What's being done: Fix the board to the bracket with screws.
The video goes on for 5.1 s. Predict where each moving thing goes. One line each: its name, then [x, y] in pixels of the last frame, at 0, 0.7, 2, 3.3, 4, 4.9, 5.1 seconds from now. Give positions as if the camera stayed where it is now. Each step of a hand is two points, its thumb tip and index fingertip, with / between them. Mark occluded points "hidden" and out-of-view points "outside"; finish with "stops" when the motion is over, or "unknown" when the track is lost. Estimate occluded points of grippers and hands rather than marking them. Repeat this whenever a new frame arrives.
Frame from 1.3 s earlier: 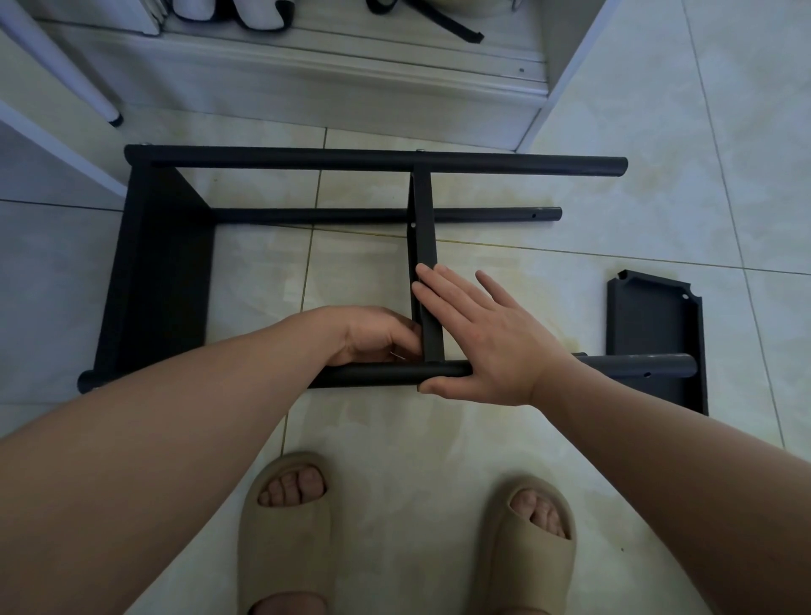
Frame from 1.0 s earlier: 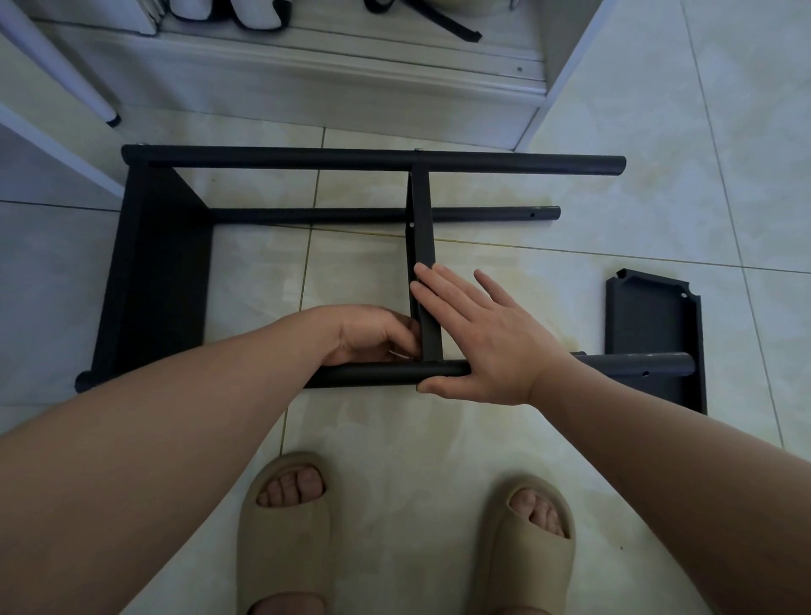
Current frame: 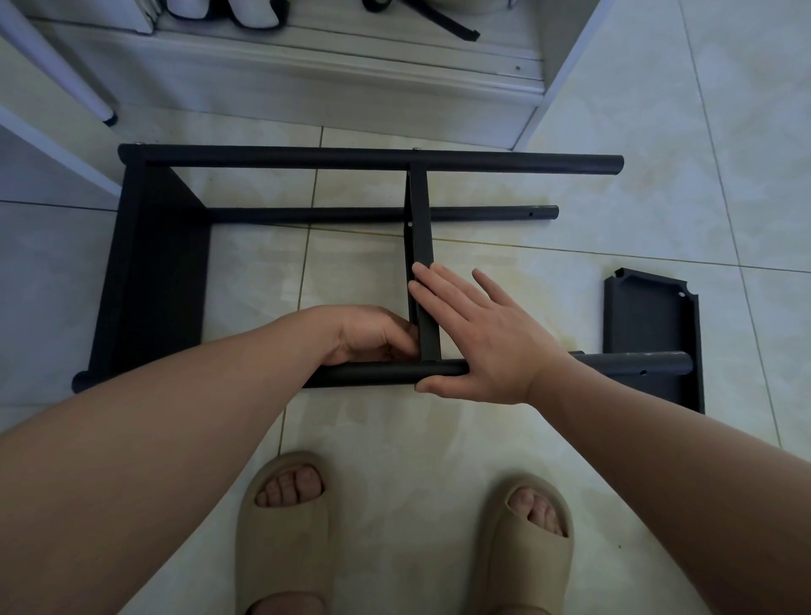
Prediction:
black metal shelf rack frame: [419, 251] [420, 252] [420, 251] [418, 288] [431, 276] [437, 236] [436, 241]
left hand: [414, 363]/[432, 365] [430, 358]/[438, 370] [422, 359]/[434, 360] [367, 372]/[367, 359] [367, 195]/[391, 173] [461, 200]/[432, 203] [465, 210]/[442, 247]
right hand: [415, 381]/[414, 278] [415, 380]/[414, 278] [416, 380]/[415, 278] [555, 364]/[537, 343] [611, 224]/[601, 162] [515, 300]/[522, 246] [524, 331]/[517, 286]

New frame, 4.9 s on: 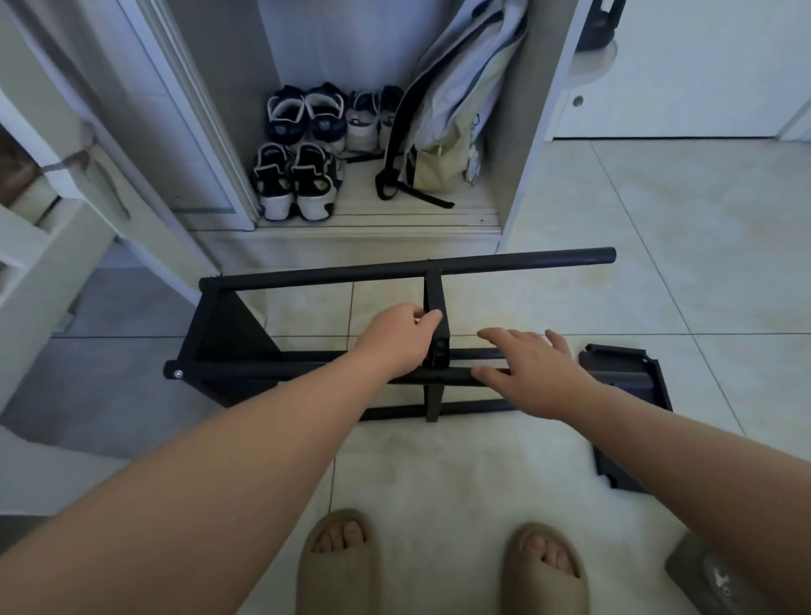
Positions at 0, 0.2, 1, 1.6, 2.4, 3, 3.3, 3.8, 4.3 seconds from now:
left hand: [436, 309]/[424, 312] [441, 314]/[432, 336] [443, 314]/[443, 325] [444, 325]/[439, 337] [433, 318]/[432, 320] [607, 414]/[617, 344] [725, 519]/[740, 448] [724, 553]/[703, 524] [712, 548]/[728, 556]
right hand: [474, 361]/[479, 331] [486, 381]/[482, 355] [490, 375]/[491, 372] [487, 374]/[493, 375] [497, 343]/[501, 340] [696, 436]/[704, 375] outside [785, 585]/[773, 560] [744, 608]/[718, 578]

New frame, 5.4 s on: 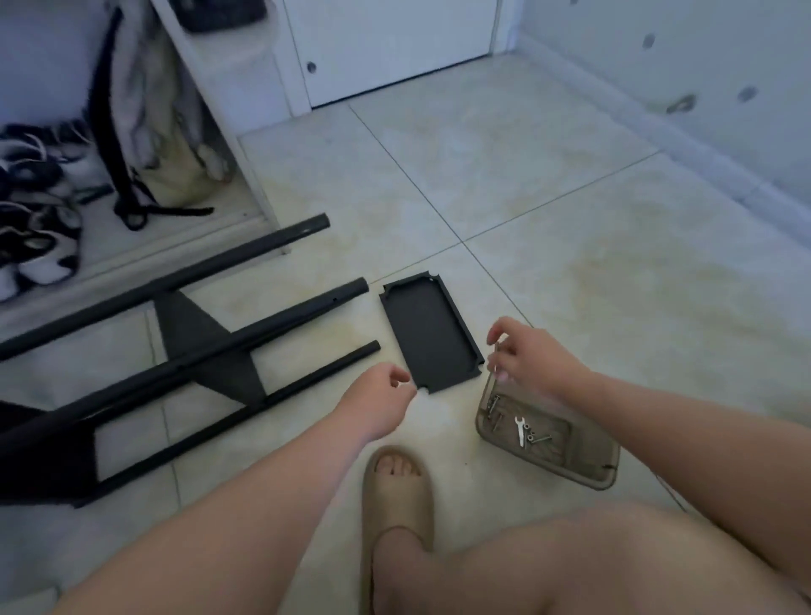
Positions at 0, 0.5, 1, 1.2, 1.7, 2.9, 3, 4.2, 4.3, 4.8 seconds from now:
black metal shelf rack frame: [203, 349] [203, 349] [203, 349] [203, 349] [218, 341] [224, 343] [221, 343] [223, 344] [221, 345] [218, 355]
silver screw: [495, 359] [199, 375] [112, 392] [143, 375] [167, 368] hidden hidden [184, 381] stops
left hand: [412, 383]/[409, 380] [61, 434]/[72, 428] [74, 394]/[89, 389] [75, 373]/[91, 369] [157, 342]/[148, 379] [179, 360]/[176, 384] [176, 364]/[171, 388] [180, 358]/[180, 378] [178, 356]/[175, 375] [254, 328]/[254, 305]
right hand: [501, 355]/[489, 350] [220, 363]/[201, 375] [136, 378]/[114, 384] [164, 367]/[149, 370] [188, 362]/[175, 368] [181, 385]/[175, 392] [185, 382]/[179, 391] [182, 377]/[200, 358] [177, 380]/[199, 361] [332, 378]/[317, 327]

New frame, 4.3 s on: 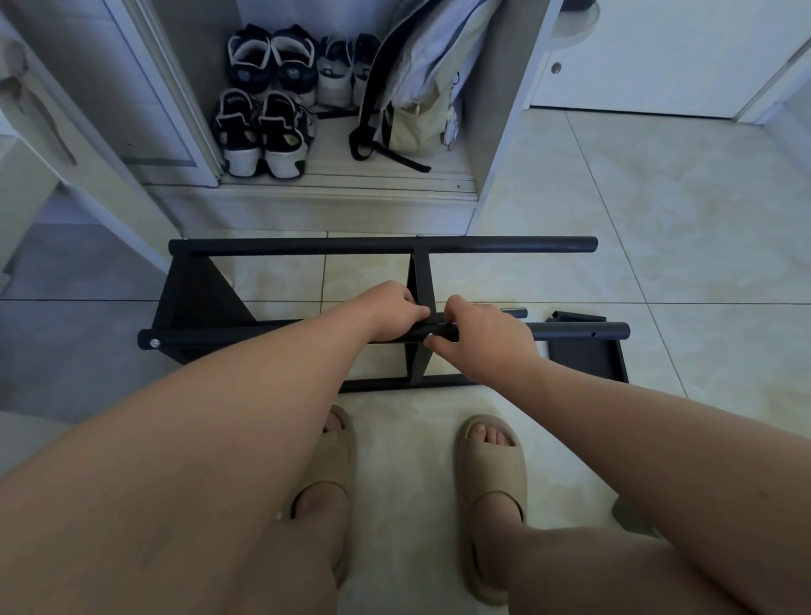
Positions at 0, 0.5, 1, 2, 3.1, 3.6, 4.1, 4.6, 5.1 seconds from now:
small silver nut: hidden hidden hidden hidden [691, 518] [730, 411] hidden hidden hidden
left hand: [425, 308]/[414, 324] [556, 329]/[546, 302] [662, 488]/[637, 445] [641, 501]/[653, 497] [658, 500]/[650, 492] [659, 373]/[689, 418] [405, 330]/[440, 316] [351, 299]/[371, 294] [403, 315]/[417, 324]
right hand: [428, 333]/[452, 325] [592, 410]/[586, 350] [722, 486]/[704, 463] [668, 534]/[662, 524] [686, 517]/[695, 518] [732, 420]/[739, 411] [491, 311]/[488, 297] [421, 343]/[440, 330] [418, 341]/[448, 345]

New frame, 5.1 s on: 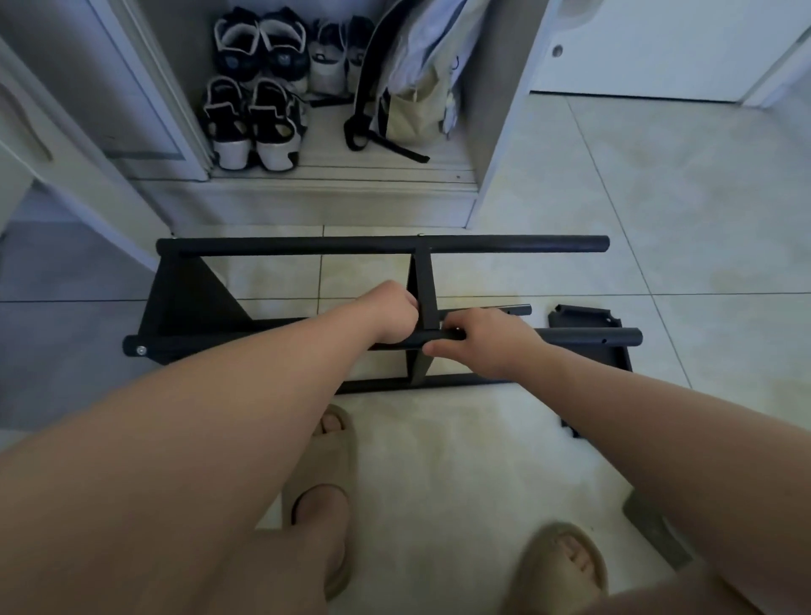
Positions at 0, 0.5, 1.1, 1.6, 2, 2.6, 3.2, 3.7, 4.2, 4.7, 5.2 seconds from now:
black metal shelf rack frame: [423, 308] [426, 329] stops
left hand: [404, 315]/[419, 324] [412, 349]/[423, 355] [404, 357]/[423, 366] [411, 334]/[417, 341] [407, 346]/[418, 346] [402, 359]/[411, 364] [410, 365]/[425, 370] stops
right hand: [422, 343]/[453, 347] [422, 378]/[450, 318] [415, 383]/[426, 281] stops

